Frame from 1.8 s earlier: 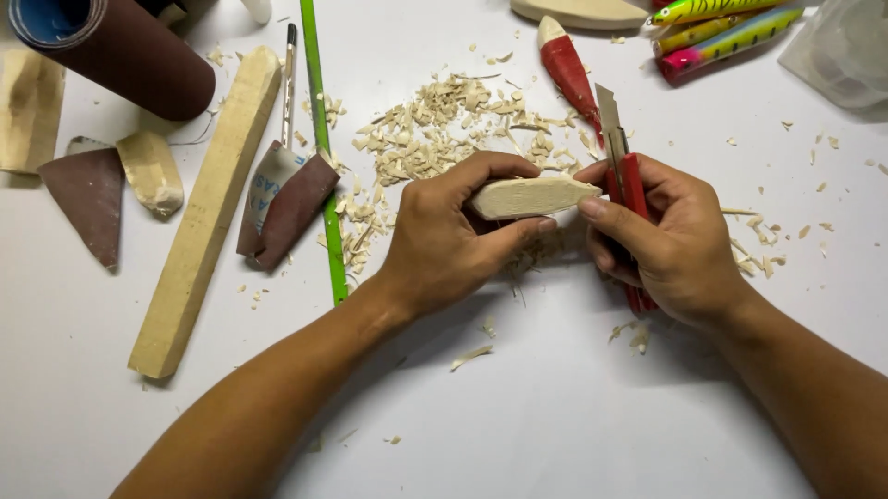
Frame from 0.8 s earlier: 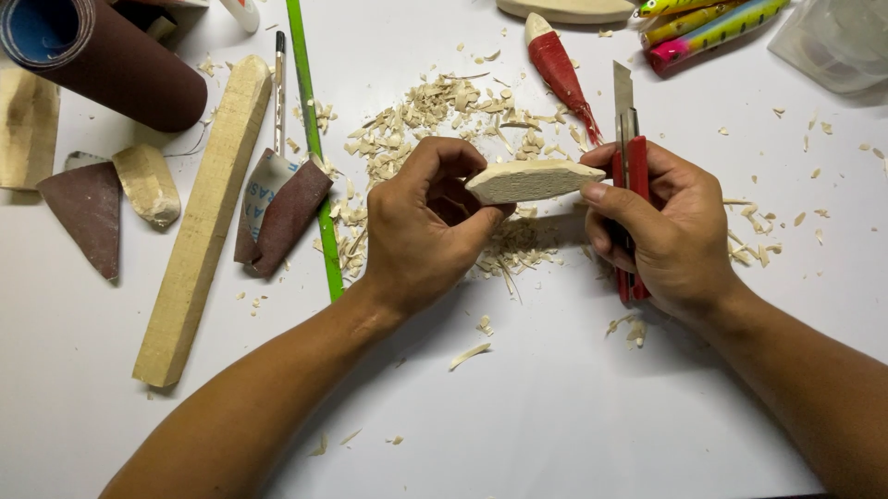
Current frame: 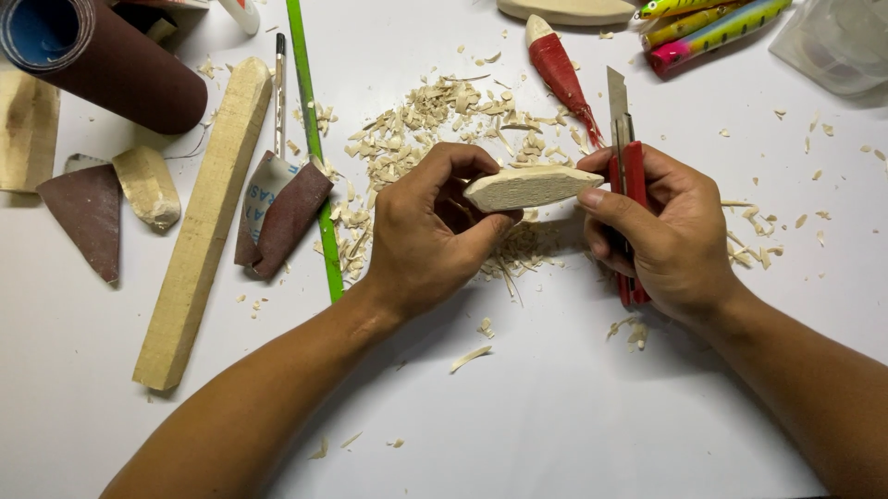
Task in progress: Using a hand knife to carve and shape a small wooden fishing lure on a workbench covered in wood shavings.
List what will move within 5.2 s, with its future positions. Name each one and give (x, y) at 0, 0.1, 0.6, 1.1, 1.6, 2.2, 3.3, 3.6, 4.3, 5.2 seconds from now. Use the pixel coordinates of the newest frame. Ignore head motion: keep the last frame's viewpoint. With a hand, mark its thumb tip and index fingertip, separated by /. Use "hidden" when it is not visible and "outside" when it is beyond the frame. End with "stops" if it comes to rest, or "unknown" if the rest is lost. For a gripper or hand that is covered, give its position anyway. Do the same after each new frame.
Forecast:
carved wooden lure blank: (531, 187) (532, 187) (530, 184) (516, 177) (489, 185) (495, 229) stops
red utility knife: (627, 176) (627, 176) (625, 177) (604, 196) (588, 219) (582, 239) (560, 239) (560, 238) (555, 236) (563, 237)
left hand: (511, 213)/(492, 176) (511, 214)/(491, 175) (515, 215)/(492, 168) (520, 204)/(494, 130) (501, 186)/(512, 158) (577, 276)/(518, 254) (576, 263)/(510, 265) (577, 260)/(510, 263) (574, 256)/(501, 262) (571, 258)/(506, 257)
right hand: (584, 191)/(580, 174) (584, 189)/(579, 173) (584, 188)/(577, 176) (560, 218)/(566, 197) (547, 239)/(550, 210) (546, 241)/(618, 258) (564, 229)/(582, 246) (566, 230)/(586, 246) (570, 234)/(586, 246) (574, 232)/(597, 245)

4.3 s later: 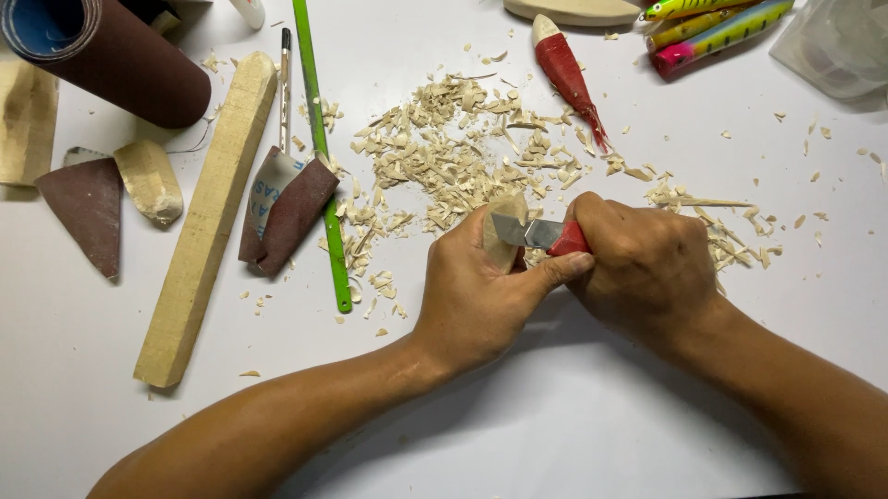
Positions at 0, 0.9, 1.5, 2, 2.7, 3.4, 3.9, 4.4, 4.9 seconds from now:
red utility knife: (563, 237) (571, 238) (568, 236) (567, 237) (581, 232) (573, 229) (579, 212) (616, 210) (575, 241)
left hand: (586, 257)/(513, 262) (584, 259)/(519, 258) (577, 255)/(521, 250) (577, 255)/(515, 255) (593, 254)/(504, 265) (589, 251)/(502, 263) (569, 235)/(490, 276) (543, 238)/(535, 229) (534, 264)/(547, 216)
right hand: (579, 235)/(594, 247) (583, 233)/(606, 246) (579, 231)/(599, 246) (573, 241)/(602, 249) (605, 222)/(620, 244) (589, 224)/(611, 242) (604, 219)/(615, 233) (643, 203)/(649, 228) (603, 228)/(604, 243)

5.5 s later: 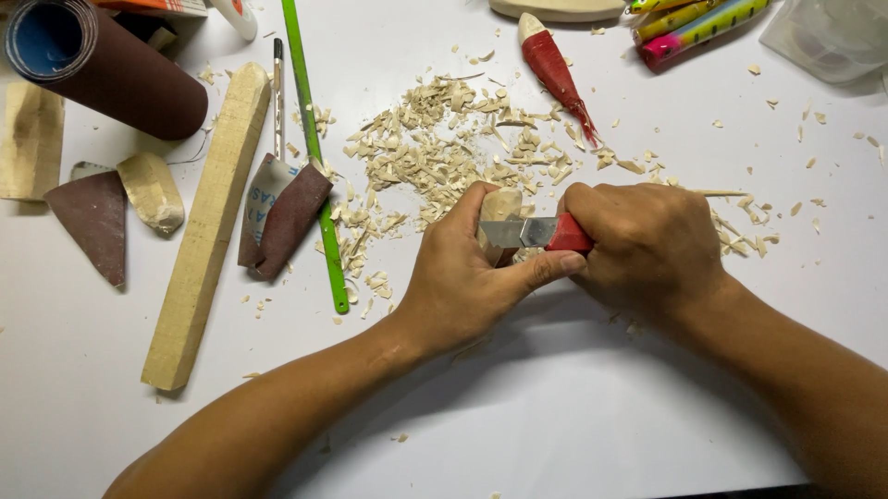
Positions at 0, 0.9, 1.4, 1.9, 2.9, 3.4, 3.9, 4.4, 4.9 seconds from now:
carved wooden lure blank: (497, 230) (493, 231) (494, 228) (497, 233) (521, 268) (523, 265) (527, 248) (533, 219) (536, 201)
red utility knife: (562, 233) (558, 229) (558, 227) (561, 217) (608, 252) (598, 245) (614, 208) (605, 177) (612, 167)
left hand: (576, 264)/(519, 235) (573, 253)/(503, 235) (573, 251)/(499, 238) (564, 238)/(507, 242) (530, 283)/(583, 264) (521, 289)/(552, 303) (512, 290)/(569, 192) (532, 251)/(540, 166) (538, 231)/(526, 184)
right hand: (548, 230)/(600, 242) (541, 233)/(591, 239) (564, 227)/(595, 239) (565, 222)/(598, 234) (549, 278)/(537, 249) (547, 281)/(544, 246) (571, 227)/(563, 214) (564, 215)/(559, 202) (578, 198)/(561, 194)

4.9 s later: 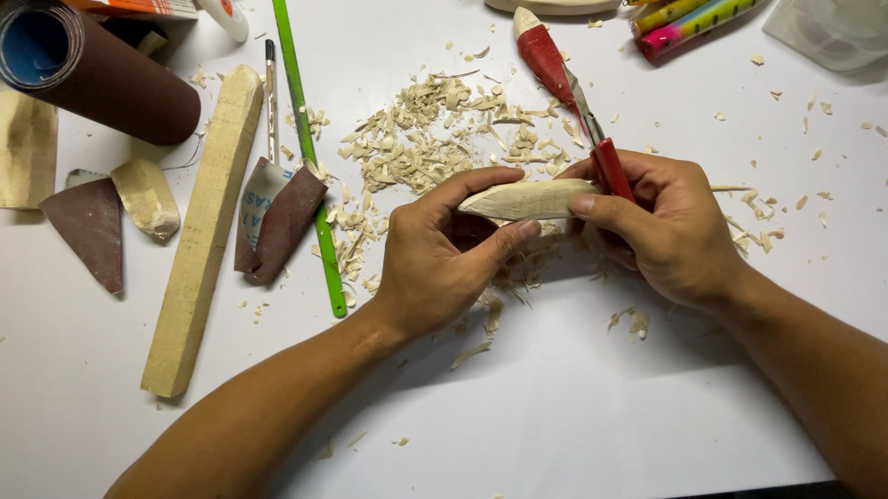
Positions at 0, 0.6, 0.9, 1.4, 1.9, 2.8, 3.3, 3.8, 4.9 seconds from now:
carved wooden lure blank: (530, 200) (513, 198) (504, 193) (489, 211) (484, 212) (478, 213) (477, 217) (476, 226) (481, 213)
red utility knife: (608, 164) (588, 186) (578, 200) (552, 236) (542, 239) (535, 236) (535, 232) (538, 217) (540, 225)
left hand: (532, 230)/(519, 182) (528, 222)/(503, 158) (510, 208)/(479, 112) (503, 260)/(497, 141) (556, 261)/(511, 170) (555, 256)/(506, 210) (555, 248)/(503, 219) (554, 232)/(500, 235) (546, 237)/(503, 219)
right hand: (573, 196)/(556, 191) (562, 218)/(545, 213) (554, 227)/(536, 224) (572, 247)/(589, 249) (553, 246)/(575, 253) (551, 246)/(575, 251) (552, 241)/(573, 247) (557, 236)/(573, 235) (562, 237)/(577, 238)

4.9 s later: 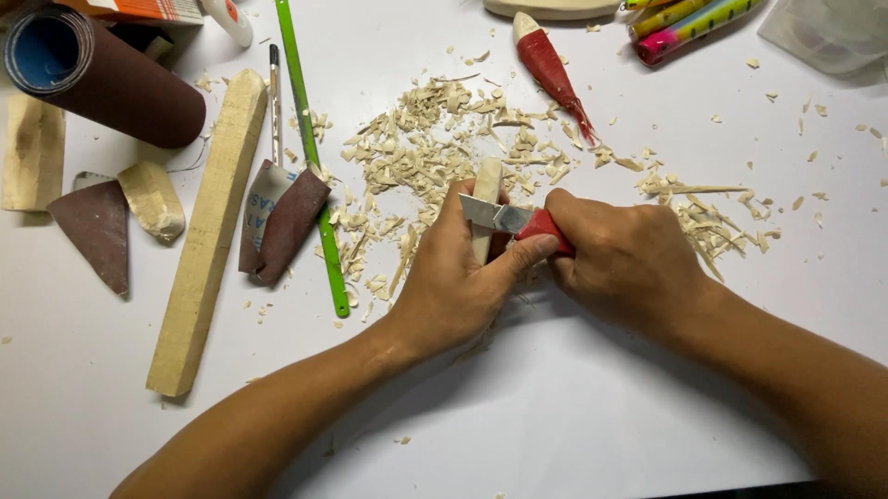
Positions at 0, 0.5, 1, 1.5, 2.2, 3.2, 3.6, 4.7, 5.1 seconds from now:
red utility knife: (541, 226) (546, 216) (557, 201) (563, 204) (555, 207) (543, 223) (548, 213) (541, 228) (544, 223)
left hand: (547, 238)/(504, 221) (557, 226)/(510, 242) (526, 209)/(474, 253) (493, 241)/(540, 205) (500, 259)/(526, 169) (544, 236)/(497, 221) (547, 221)/(498, 233) (553, 243)/(490, 233) (555, 236)/(492, 243)

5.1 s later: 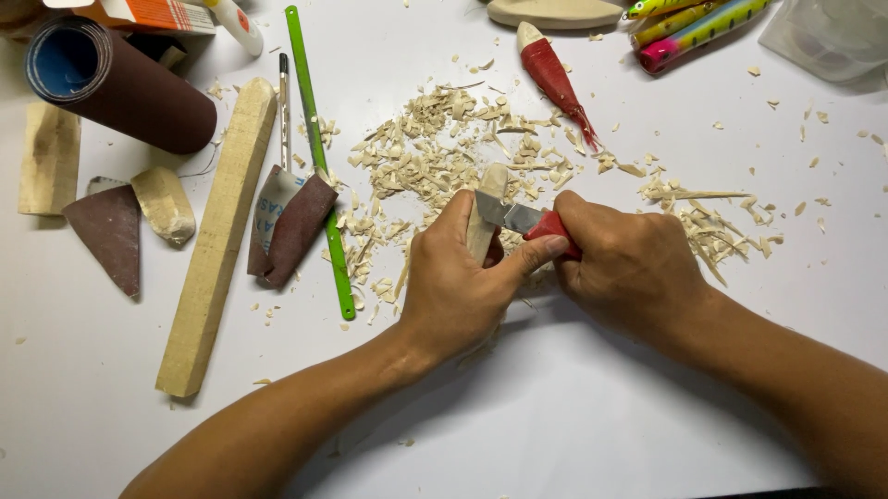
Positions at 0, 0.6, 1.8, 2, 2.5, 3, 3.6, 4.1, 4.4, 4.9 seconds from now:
left hand: (560, 238)/(498, 246) (563, 230)/(475, 258) (561, 242)/(492, 224) (558, 248)/(489, 228) (552, 237)/(480, 249) (554, 247)/(480, 240) (553, 234)/(484, 247) (562, 227)/(466, 258) (558, 224)/(464, 260) (558, 218)/(476, 261)

